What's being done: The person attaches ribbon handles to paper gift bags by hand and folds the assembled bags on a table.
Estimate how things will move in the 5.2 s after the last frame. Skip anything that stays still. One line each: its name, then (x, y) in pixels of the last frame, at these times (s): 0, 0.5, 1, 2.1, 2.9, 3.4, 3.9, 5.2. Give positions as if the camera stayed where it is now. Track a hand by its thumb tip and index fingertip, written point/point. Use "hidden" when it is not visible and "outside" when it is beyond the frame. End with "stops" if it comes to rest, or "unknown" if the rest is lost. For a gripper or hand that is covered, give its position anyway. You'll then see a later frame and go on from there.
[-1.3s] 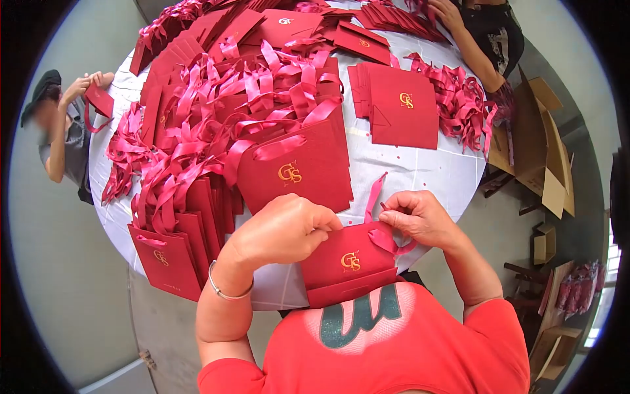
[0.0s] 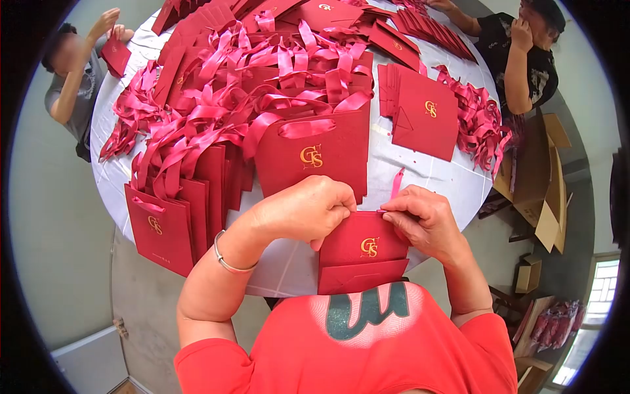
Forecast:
red paper gift bag with gold logo: (362, 252) (360, 254) (356, 257) (354, 258) (351, 261) (345, 272) (368, 267) (388, 278)
pink satin ribbon: (396, 187) (390, 195) (387, 198) (387, 199) (384, 203) (386, 201) (373, 229) (382, 265)
left hand: (341, 212)/(348, 215) (348, 217)/(346, 225) (350, 218)/(349, 230) (350, 220)/(349, 228) (353, 222)/(352, 233) (342, 224)/(351, 232) (348, 230)/(353, 232) (364, 263)/(375, 250)
right hand: (388, 215)/(386, 207) (374, 230)/(375, 223) (366, 237)/(369, 232) (367, 246)/(369, 240) (362, 241)/(366, 237) (359, 241)/(362, 237) (363, 238)/(368, 223) (374, 188)/(380, 173)

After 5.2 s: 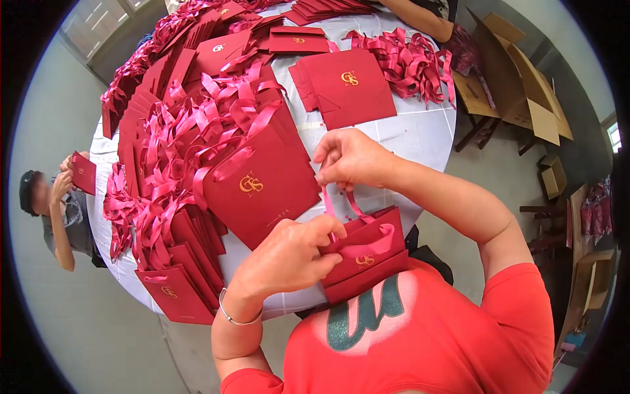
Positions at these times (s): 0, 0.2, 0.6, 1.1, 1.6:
red paper gift bag with gold logo: (362, 258) (359, 257) (344, 262) (341, 263) (356, 263)
pink satin ribbon: (362, 246) (360, 244) (348, 236) (346, 233) (354, 231)
left hand: (333, 254)/(335, 238) (330, 251)/(330, 232) (317, 236)/(320, 221) (317, 235)/(320, 220) (343, 245)/(325, 227)
right hand: (317, 182)/(319, 165) (333, 156)/(340, 149) (354, 170)/(357, 171) (325, 179)/(330, 178) (325, 172)/(332, 174)

